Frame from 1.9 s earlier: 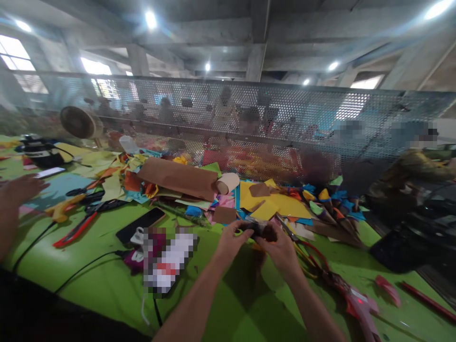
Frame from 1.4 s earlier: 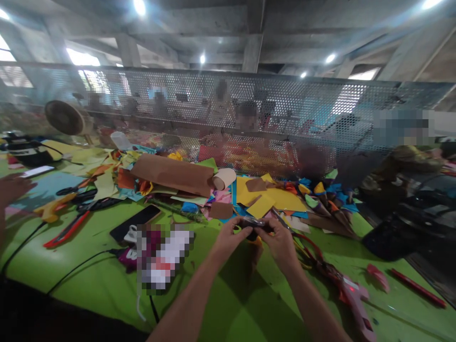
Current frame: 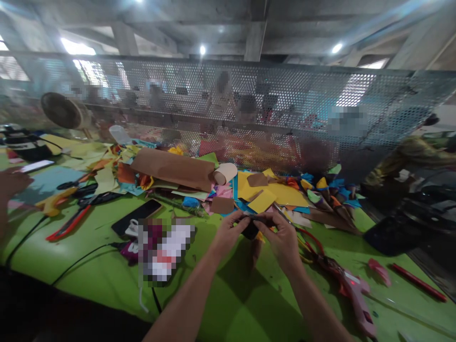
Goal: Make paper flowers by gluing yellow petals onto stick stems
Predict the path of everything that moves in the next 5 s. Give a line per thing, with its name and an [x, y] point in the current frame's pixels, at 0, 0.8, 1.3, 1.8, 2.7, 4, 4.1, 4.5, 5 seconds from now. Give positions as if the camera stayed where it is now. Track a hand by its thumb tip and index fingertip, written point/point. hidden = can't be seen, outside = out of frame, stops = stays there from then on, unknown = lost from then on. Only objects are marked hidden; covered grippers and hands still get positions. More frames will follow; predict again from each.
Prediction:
right hand: [257, 221]/[257, 218] [257, 222]/[257, 221] [255, 222]/[251, 220] [256, 223]/[255, 223] [255, 223]/[260, 225] [272, 214]/[272, 215] [273, 215]/[272, 213] [268, 214]/[269, 222] [265, 216]/[263, 221]

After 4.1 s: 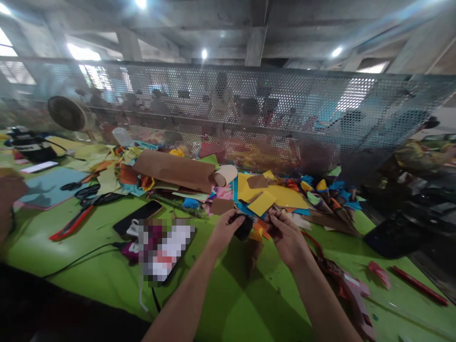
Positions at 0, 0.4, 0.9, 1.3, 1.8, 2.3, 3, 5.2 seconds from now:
small black plastic packet: [244, 228] [245, 230] [245, 230] [249, 232] [256, 235] [258, 235] [254, 233] [221, 225]
left hand: [246, 217]/[246, 218] [247, 217]/[247, 220] [247, 218]/[247, 214] [248, 222]/[251, 219] [252, 225]/[252, 223] [251, 227]/[251, 227] [250, 221]/[249, 224] [262, 221]/[281, 210]
right hand: [272, 216]/[272, 214] [267, 215]/[268, 223] [264, 217]/[263, 222] [259, 220]/[260, 224] [259, 220]/[260, 224] [258, 219]/[260, 223] [257, 219]/[257, 218] [250, 235]/[251, 202]

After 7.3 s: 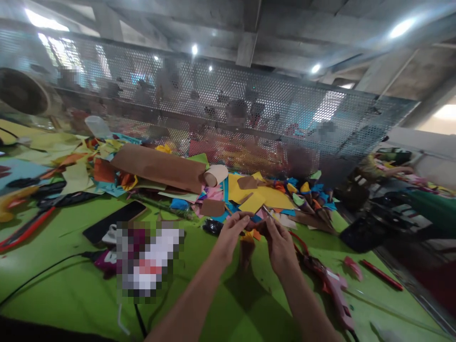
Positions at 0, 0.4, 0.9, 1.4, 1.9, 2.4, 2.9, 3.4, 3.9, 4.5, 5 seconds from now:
left hand: [251, 217]/[254, 216] [249, 217]/[251, 216] [252, 217]/[250, 220] [249, 217]/[250, 221] [249, 217]/[252, 221] [244, 217]/[249, 221] [245, 218]/[249, 221] [245, 219]/[250, 222] [247, 218]/[251, 220] [247, 218]/[251, 222] [248, 215]/[245, 223]
right hand: [266, 219]/[261, 223] [268, 220]/[265, 216] [258, 228]/[251, 220] [258, 228]/[251, 218] [258, 229]/[252, 218] [256, 230]/[251, 218] [255, 230]/[250, 218] [255, 231]/[250, 219] [258, 229]/[252, 218] [265, 226]/[258, 217] [268, 224]/[260, 215]

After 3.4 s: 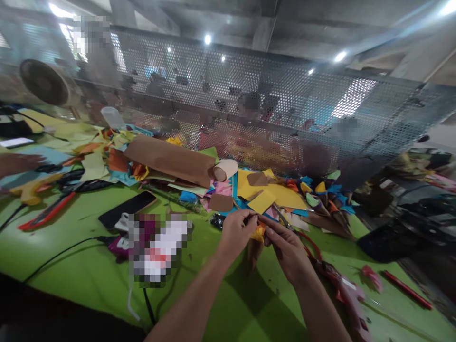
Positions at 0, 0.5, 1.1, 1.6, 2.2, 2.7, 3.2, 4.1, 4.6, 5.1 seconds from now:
brown paper cone with yellow petals: [255, 245] [255, 245] [255, 245] [255, 245] [255, 245] [255, 245] [255, 245] [254, 226] [256, 215] [253, 213]
thin brown stick stem: [261, 219] [262, 218] [261, 219] [261, 218] [261, 216] [258, 216] [268, 227] [281, 227] [284, 225] [284, 225]
left hand: [255, 217]/[260, 220] [257, 216]/[261, 218] [257, 216]/[261, 220] [259, 213]/[255, 221] [261, 216]/[265, 217] [258, 216]/[262, 219] [253, 213]/[254, 218] [255, 237]/[250, 222] [260, 226]/[246, 202] [260, 225]/[254, 209]
right hand: [265, 230]/[260, 218] [269, 228]/[263, 216] [277, 226]/[269, 216] [281, 225]/[272, 214] [279, 226]/[271, 215] [277, 226]/[270, 217] [275, 227]/[274, 219] [287, 223]/[286, 221] [293, 221]/[288, 221] [288, 222]/[286, 217]

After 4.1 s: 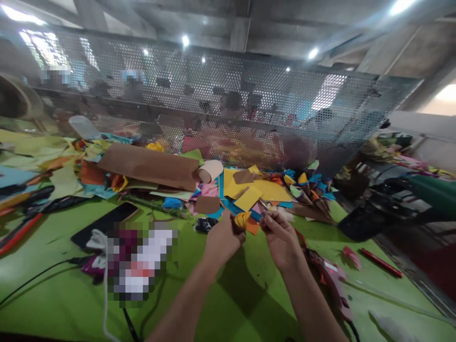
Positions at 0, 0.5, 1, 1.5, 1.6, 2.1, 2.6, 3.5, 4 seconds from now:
brown paper cone with yellow petals: [239, 224] [239, 213] stops
left hand: [241, 235]/[236, 221] [245, 224]/[231, 201] [245, 223]/[238, 207] [244, 220]/[238, 207] [245, 220]/[239, 208] [245, 223]/[239, 210] [247, 227]/[238, 214] [244, 225]/[238, 213] [243, 223]/[237, 211]

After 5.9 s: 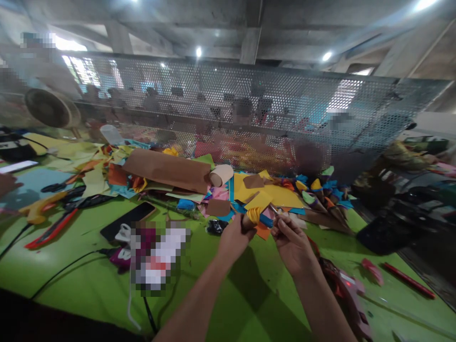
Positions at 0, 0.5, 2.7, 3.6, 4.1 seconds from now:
left hand: [254, 232]/[249, 219] [255, 237]/[250, 226] [243, 224]/[267, 225] [237, 214]/[254, 220] [247, 218]/[247, 216]

